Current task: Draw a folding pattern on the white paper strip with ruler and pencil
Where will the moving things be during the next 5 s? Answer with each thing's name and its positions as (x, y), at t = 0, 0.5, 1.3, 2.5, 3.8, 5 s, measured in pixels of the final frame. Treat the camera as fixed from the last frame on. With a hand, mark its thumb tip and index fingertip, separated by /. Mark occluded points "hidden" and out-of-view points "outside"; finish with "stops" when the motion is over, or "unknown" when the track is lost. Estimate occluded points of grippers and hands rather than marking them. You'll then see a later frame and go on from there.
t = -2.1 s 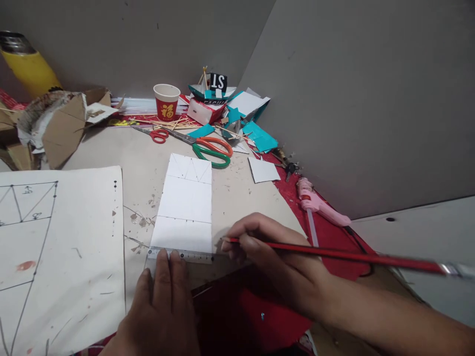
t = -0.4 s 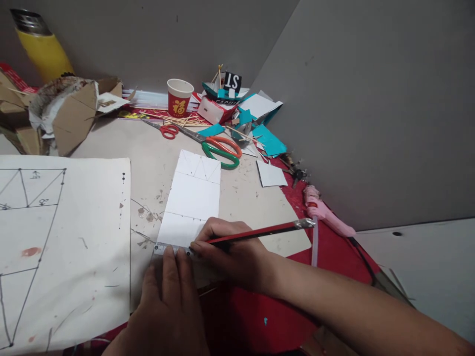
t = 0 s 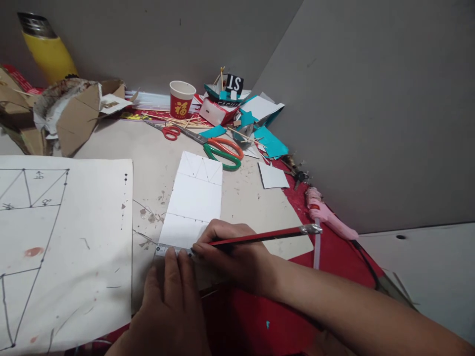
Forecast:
red pencil: (257, 237) (258, 239) (273, 298) (269, 293) (271, 299) (232, 221)
clear plastic ruler: (189, 255) (189, 255) (200, 261) (198, 263) (198, 263) (193, 259)
left hand: (194, 302)/(195, 269) (193, 302)/(195, 269) (197, 301)/(194, 271) (192, 304)/(188, 277) (183, 296)/(176, 269) (177, 294)/(180, 264)
right hand: (195, 247)/(202, 256) (194, 248)/(201, 257) (246, 276)/(229, 259) (253, 279)/(228, 266) (251, 280)/(226, 268) (178, 237)/(195, 245)

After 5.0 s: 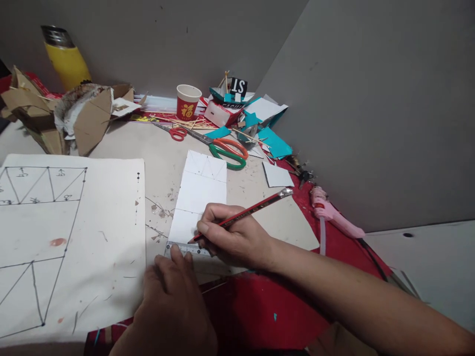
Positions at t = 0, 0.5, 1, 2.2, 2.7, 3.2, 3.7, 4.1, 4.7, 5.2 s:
red pencil: (241, 215) (241, 218) (244, 224) (250, 219) (287, 292) (288, 291) (336, 307) (328, 303) (327, 301) (331, 300)
clear plastic ruler: (202, 253) (202, 253) (198, 253) (201, 254) (209, 256) (209, 257) (244, 262) (242, 262) (244, 261) (247, 261)
left hand: (188, 286)/(190, 257) (188, 285)/(191, 257) (190, 287)/(190, 259) (190, 289)/(191, 258) (180, 284)/(187, 253) (185, 283)/(185, 253) (225, 313)/(214, 286) (220, 306)/(221, 281) (209, 299)/(224, 274) (209, 305)/(224, 277)
right hand: (190, 229)/(206, 237) (192, 231)/(205, 241) (194, 232)/(205, 243) (199, 227)/(204, 237) (264, 278)/(244, 256) (275, 277)/(247, 259) (310, 292)/(287, 266) (306, 286)/(281, 262) (306, 285)/(281, 263) (314, 284)/(286, 262)

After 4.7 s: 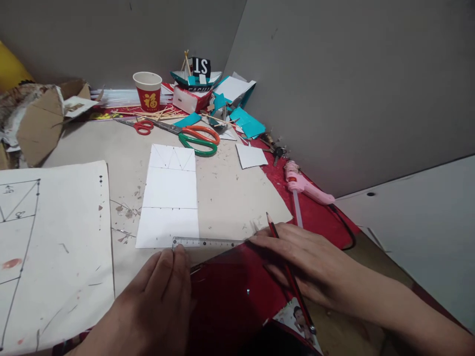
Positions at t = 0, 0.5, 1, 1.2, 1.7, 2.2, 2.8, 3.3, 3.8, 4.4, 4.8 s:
red pencil: (289, 271) (292, 269) (293, 257) (291, 256) (289, 252) (290, 253) (315, 270) (234, 207) stops
clear plastic ruler: (214, 248) (217, 247) (221, 243) (220, 243) (221, 242) (221, 242) (222, 242) (195, 242) (193, 242) stops
left hand: (179, 291)/(193, 264) (181, 296)/(194, 267) (183, 295)/(198, 262) (183, 296)/(196, 263) (185, 296)/(198, 262) (184, 295)/(198, 263) (185, 290)/(194, 265) (191, 290)/(197, 263) (192, 292)/(199, 261) (191, 286)/(197, 260) (192, 286)/(198, 260)
right hand: (273, 260)/(248, 243) (281, 257)/(252, 242) (283, 246)/(252, 234) (284, 245)/(252, 234) (286, 244)/(252, 232) (284, 244)/(252, 235) (284, 253)/(254, 227) (185, 229)/(191, 234) stops

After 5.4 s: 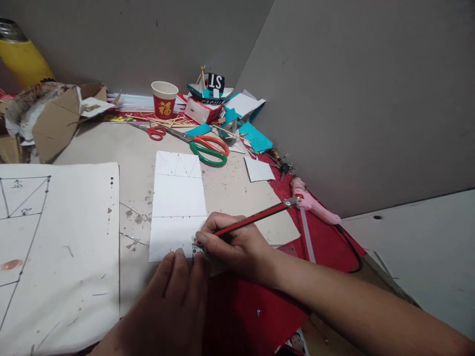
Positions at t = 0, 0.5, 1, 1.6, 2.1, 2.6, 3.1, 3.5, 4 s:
red pencil: (248, 221) (324, 256) (271, 292) (274, 286) (243, 229) (262, 221) (291, 225) (257, 192) (235, 200)
clear plastic ruler: (200, 252) (209, 256) (217, 254) (220, 254) (218, 211) (235, 194) (244, 166) (212, 108) (211, 122)
white paper strip with pencil marks: (178, 204) (178, 204) (178, 204) (187, 207) (189, 207) (185, 209) (179, 213) (182, 220) (183, 219)
left hand: (199, 306)/(205, 275) (199, 303)/(205, 273) (164, 209)/(163, 187) (162, 195)/(160, 191) (164, 195)/(164, 194) unknown
right hand: (198, 236)/(204, 246) (222, 232)/(213, 243) (270, 263)/(244, 261) (271, 267)/(246, 254) (235, 232)/(230, 208) (236, 222)/(237, 192) (249, 214)/(252, 180) (213, 180)/(226, 148) (206, 182)/(222, 153)

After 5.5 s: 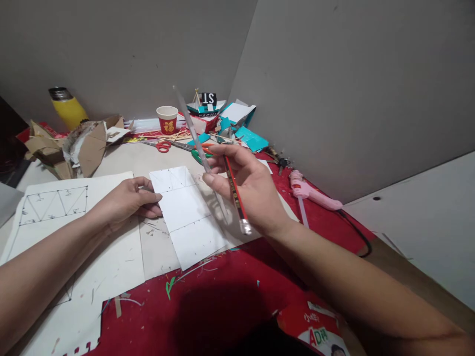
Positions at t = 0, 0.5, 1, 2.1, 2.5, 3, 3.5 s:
red pencil: (236, 192) (296, 292) (295, 281) (313, 248) (283, 220) (278, 229) (250, 214)
clear plastic ruler: (193, 133) (226, 220) (238, 217) (251, 194) (223, 213) (224, 231) (209, 229)
white paper strip with pencil marks: (186, 215) (186, 210) (184, 204) (189, 207) stops
left hand: (167, 199)/(153, 193) (161, 194)/(151, 191) (165, 197)/(154, 196) (195, 254)/(189, 203) (178, 254)/(189, 202) unknown
right hand: (201, 177)/(208, 153) (257, 257)/(250, 229) (264, 255)/(261, 227) (272, 224)/(268, 201) (263, 214)/(246, 197) (267, 216)/(240, 218) (247, 207)/(222, 205)

